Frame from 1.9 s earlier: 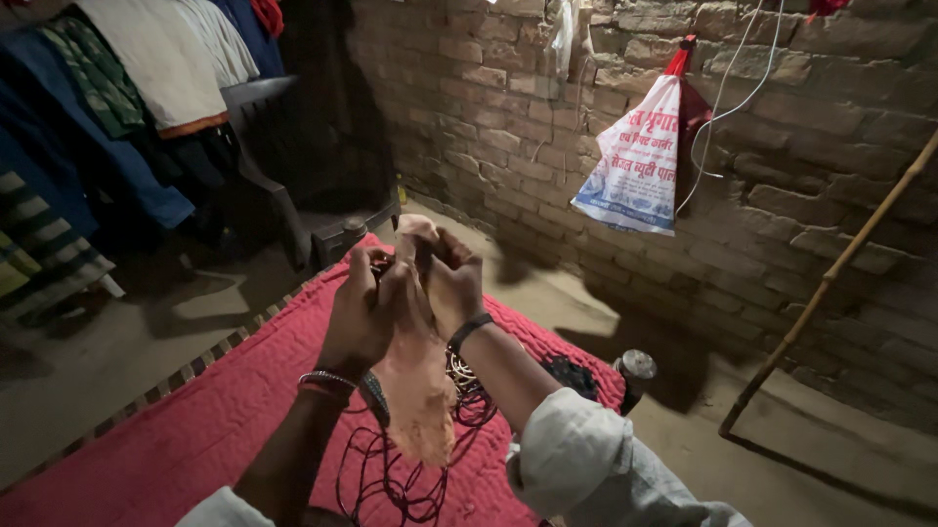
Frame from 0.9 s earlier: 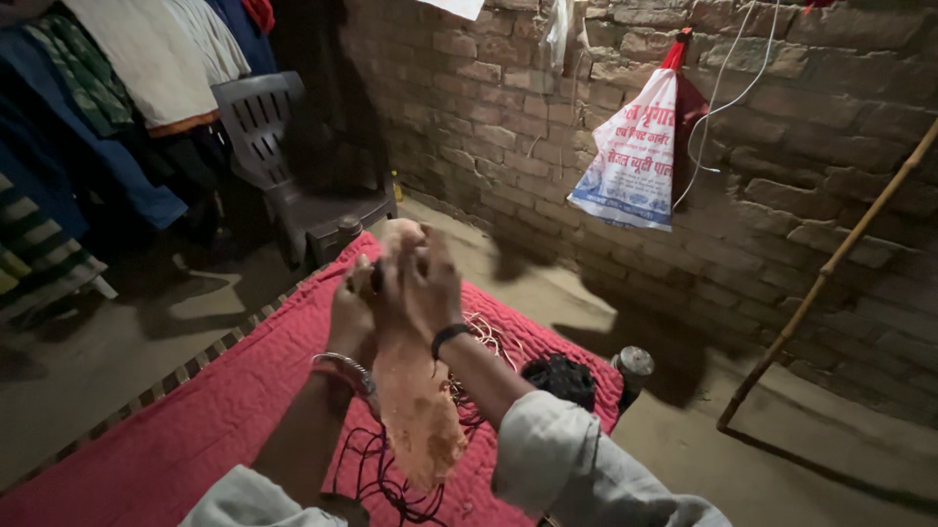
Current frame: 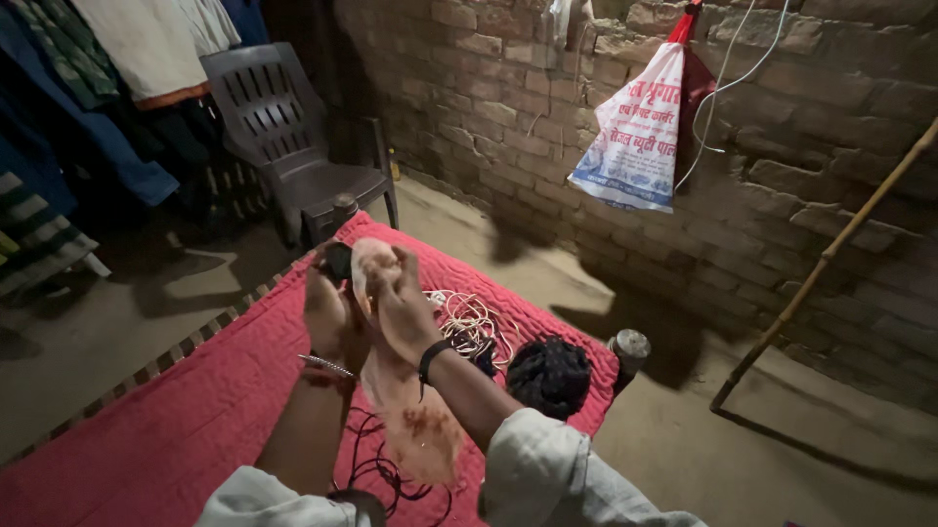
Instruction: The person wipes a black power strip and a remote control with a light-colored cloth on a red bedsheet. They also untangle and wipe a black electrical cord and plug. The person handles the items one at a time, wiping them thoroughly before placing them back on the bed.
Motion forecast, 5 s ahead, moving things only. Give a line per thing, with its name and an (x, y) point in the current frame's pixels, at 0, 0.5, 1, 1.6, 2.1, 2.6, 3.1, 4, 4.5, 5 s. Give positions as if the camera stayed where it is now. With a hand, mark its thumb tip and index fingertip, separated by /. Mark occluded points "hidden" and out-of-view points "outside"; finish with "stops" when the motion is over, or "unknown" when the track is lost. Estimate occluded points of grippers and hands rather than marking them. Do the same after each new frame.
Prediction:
peach cloth: (410, 398) (441, 392) (458, 404) (442, 406) (453, 404) (479, 416) (447, 415) (399, 359) (455, 422) (478, 416)
black power strip with cord and plug: (378, 465) (394, 462) (397, 457) (395, 470) (393, 455) (399, 450) (397, 452) (396, 449) (396, 462) (391, 452)
left hand: (344, 263)/(351, 252) (360, 276)/(356, 264) (288, 259)/(292, 278) (352, 289)/(357, 292) (295, 281)/(313, 286) (298, 282)/(298, 292) (318, 292)/(321, 302) (312, 317)/(310, 314) (374, 322)/(375, 297) (249, 305)/(247, 278)
right hand: (378, 267)/(381, 251) (364, 316)/(367, 306) (377, 335)/(392, 336) (382, 322)/(380, 297) (373, 331)/(379, 325) (392, 346)/(395, 338) (376, 344)/(390, 342) (394, 361)/(408, 356) (382, 344)/(392, 339) (438, 360)/(437, 334)

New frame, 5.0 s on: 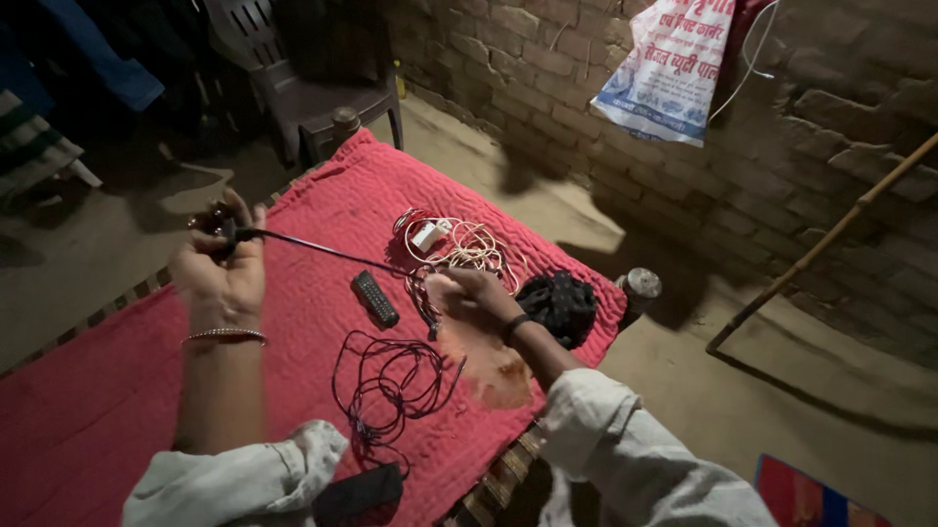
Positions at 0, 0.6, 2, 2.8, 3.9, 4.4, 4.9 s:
peach cloth: (478, 354) (474, 371) (483, 375) (486, 361) (534, 355) (471, 352) (537, 338)
left hand: (227, 232)/(224, 202) (387, 259)/(408, 265) (291, 249)/(316, 250) (384, 284)/(394, 303) (341, 287)/(343, 298) (396, 270)/(394, 274) (318, 282)/(323, 286)
right hand: (438, 296)/(436, 269) (407, 293)/(415, 283) (437, 312)/(441, 321) (425, 302)/(432, 295) (466, 303)/(477, 301) (433, 284)/(437, 279) (467, 266)/(470, 256)

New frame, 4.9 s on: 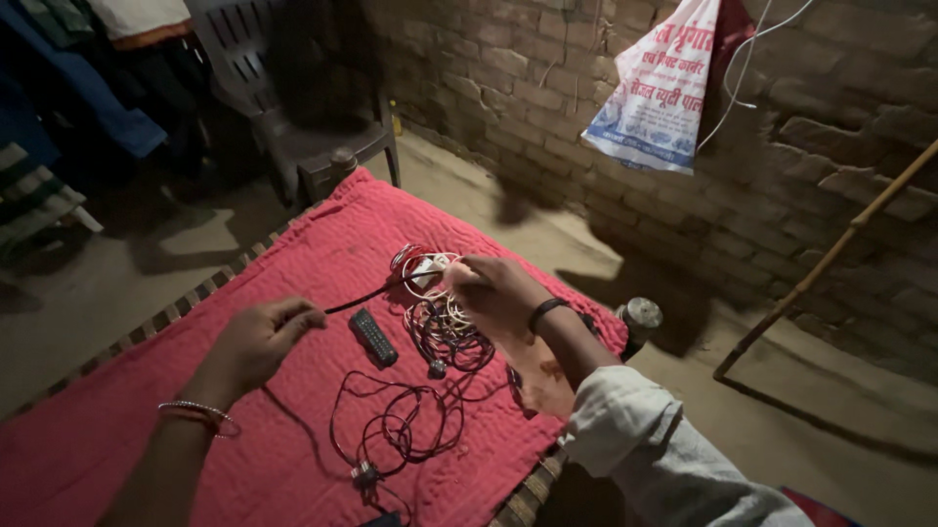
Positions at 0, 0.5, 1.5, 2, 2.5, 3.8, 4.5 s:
peach cloth: (531, 360) (451, 365) (453, 357) (519, 363) (453, 365) (491, 348) (462, 331)
left hand: (316, 315)/(322, 319) (356, 299)/(357, 290) (334, 278)/(340, 270) (289, 298)/(298, 297) (362, 280)/(359, 281) (323, 280)/(325, 282) (367, 254)/(367, 253)
right hand: (459, 293)/(462, 284) (391, 294)/(393, 282) (389, 298)/(387, 281) (445, 302)/(440, 294) (393, 295)/(405, 289) (447, 278)/(448, 281) (380, 265)/(389, 251)

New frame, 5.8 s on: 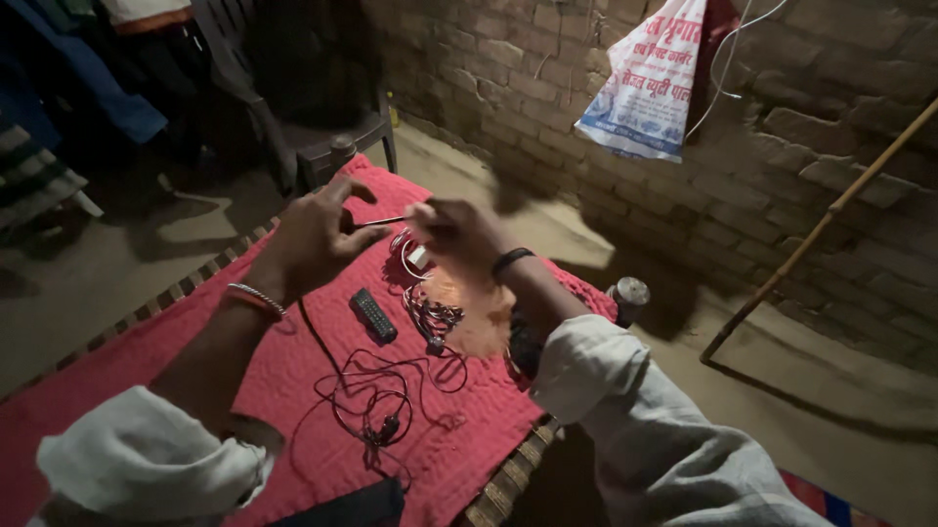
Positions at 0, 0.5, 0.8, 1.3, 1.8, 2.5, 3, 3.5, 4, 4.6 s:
peach cloth: (472, 305) (541, 338) (491, 335) (514, 336) (503, 348) (466, 345) (508, 341) (462, 348) (496, 340) (476, 340)
black power strip with cord and plug: (369, 407) (372, 413) (369, 415) (366, 421) (374, 425) (370, 427) (375, 426) (378, 430) (360, 509) (357, 510)
left hand: (384, 232)/(366, 205) (321, 279)/(309, 268) (394, 277)/(388, 268) (338, 263)/(313, 283) (369, 294)/(367, 286) (377, 253)/(348, 269) (318, 300)/(304, 305) (398, 250)/(380, 252) (346, 244)/(318, 259) (387, 278)/(400, 263)
right hand: (416, 233)/(418, 230) (480, 260)/(486, 261) (413, 273)/(413, 254) (460, 257)/(460, 243) (408, 262)/(419, 260) (405, 253)/(410, 248) (453, 259)/(450, 251) (399, 258)/(408, 249) (450, 245)/(450, 247) (394, 264)/(399, 252)

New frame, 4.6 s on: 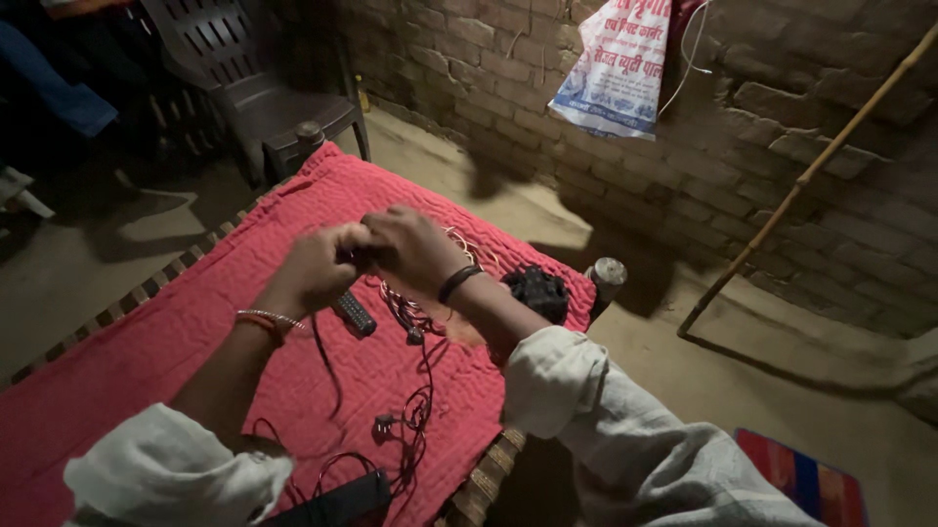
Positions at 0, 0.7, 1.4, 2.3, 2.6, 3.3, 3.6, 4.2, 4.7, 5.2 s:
peach cloth: (457, 325) (481, 317) (456, 327) (489, 337) (443, 326) (448, 386) (444, 418) (459, 431) (439, 461) (440, 457)
black power strip with cord and plug: (340, 501) (338, 500) (341, 497) (323, 485) (336, 480) (319, 486) (309, 500) outside outside (267, 513)
left hand: (362, 264)/(376, 247) (306, 247)/(288, 263) (382, 249)/(392, 239) (271, 288)/(265, 301) (367, 251)/(363, 252) (298, 330)/(276, 362) (228, 391)/(216, 429) outside outside outside
right hand: (370, 249)/(374, 237) (432, 225)/(431, 222) (385, 249)/(384, 232) (422, 271)/(425, 261) (372, 251)/(377, 242) (408, 336)/(405, 331) (404, 376)/(400, 371) (388, 458)/(385, 438) outside/(351, 514) outside/(347, 516)

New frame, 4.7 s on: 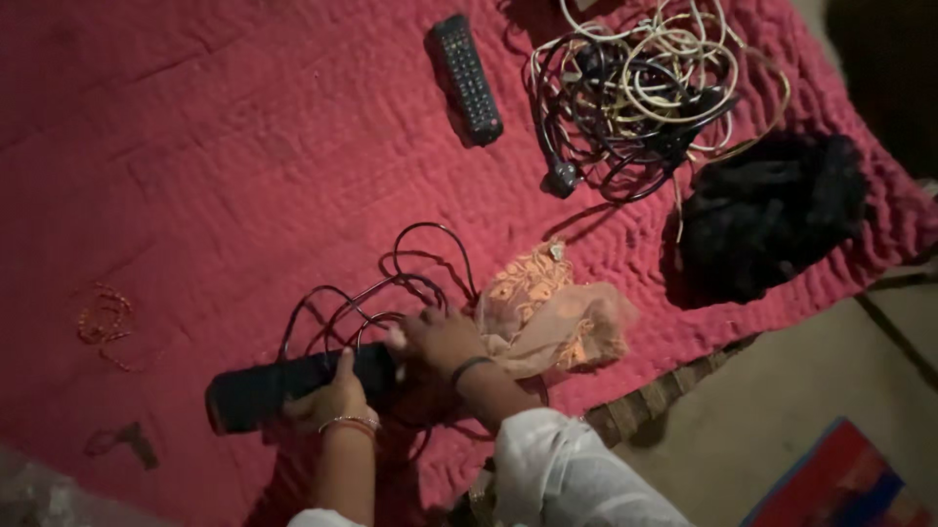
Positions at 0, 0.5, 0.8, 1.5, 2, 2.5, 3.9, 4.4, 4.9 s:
peach cloth: (539, 319) (541, 310) (510, 320) (486, 309) (474, 282) (469, 266) (506, 295) (500, 272) (482, 279)
black power strip with cord and plug: (300, 386) (294, 293) (267, 205) (240, 129) (230, 123) (231, 134) (237, 131) (205, 129) (205, 129)
black remote control: (466, 79) (466, 79) (466, 79) (466, 79) (466, 79) (466, 79) (466, 79) (459, 41) (456, 74)
left hand: (343, 353)/(284, 401) (315, 317)/(300, 320) (264, 253)/(291, 258) (281, 184)/(247, 178) (334, 199)/(261, 158) (331, 229)/(250, 177) (360, 208)/(323, 161) (441, 161)/(415, 73) (446, 175)/(464, 61)
right hand: (399, 348)/(404, 325) (394, 358)/(398, 318) (332, 296)/(318, 280) (345, 238)/(376, 219) (348, 190)/(384, 138) (358, 181)/(408, 133) (434, 235)/(435, 234) (472, 125)/(481, 111) (466, 175)/(455, 168)

